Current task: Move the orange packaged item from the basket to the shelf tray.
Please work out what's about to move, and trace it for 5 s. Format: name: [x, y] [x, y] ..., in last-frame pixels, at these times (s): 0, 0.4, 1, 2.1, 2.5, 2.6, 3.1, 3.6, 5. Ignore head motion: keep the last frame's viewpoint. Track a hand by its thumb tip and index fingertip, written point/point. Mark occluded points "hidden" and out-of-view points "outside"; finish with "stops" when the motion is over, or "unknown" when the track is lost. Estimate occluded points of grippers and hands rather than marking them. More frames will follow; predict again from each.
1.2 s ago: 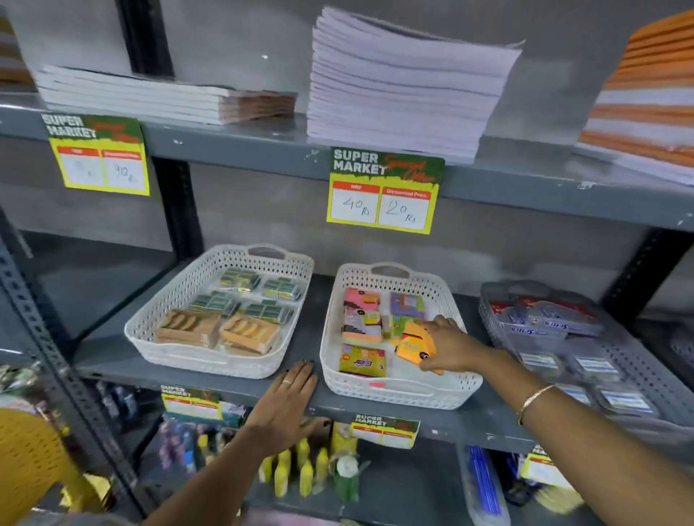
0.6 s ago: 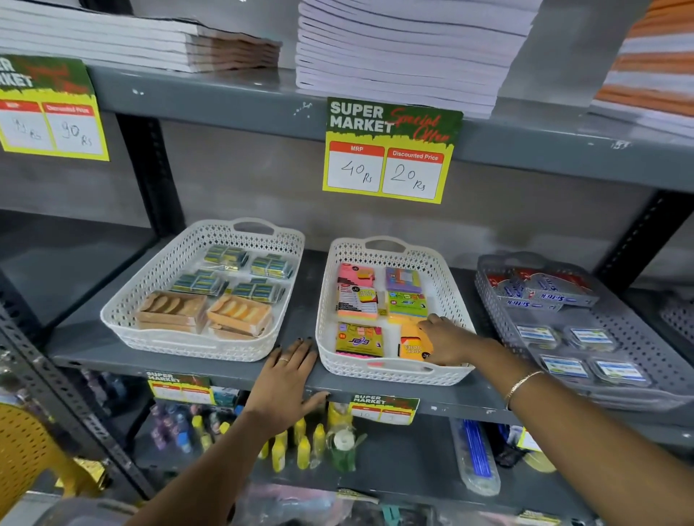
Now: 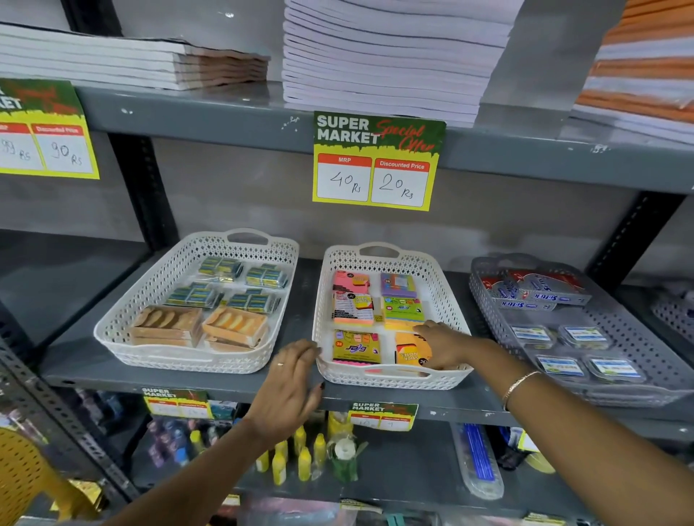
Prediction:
left hand: [321, 379]/[321, 347] [356, 356]/[360, 323] [354, 360]/[357, 330] [161, 341]/[180, 308] [165, 341]/[182, 315] [164, 343]/[184, 316] [164, 341]/[185, 318] [165, 346]/[186, 309] [550, 374]/[535, 351]
right hand: [420, 368]/[414, 324] [422, 368]/[417, 338] [418, 367]/[409, 334] [227, 341]/[238, 307] [239, 347]/[237, 307] [241, 346]/[236, 306] [242, 347]/[235, 306] [232, 349]/[240, 310] [615, 380]/[592, 351]

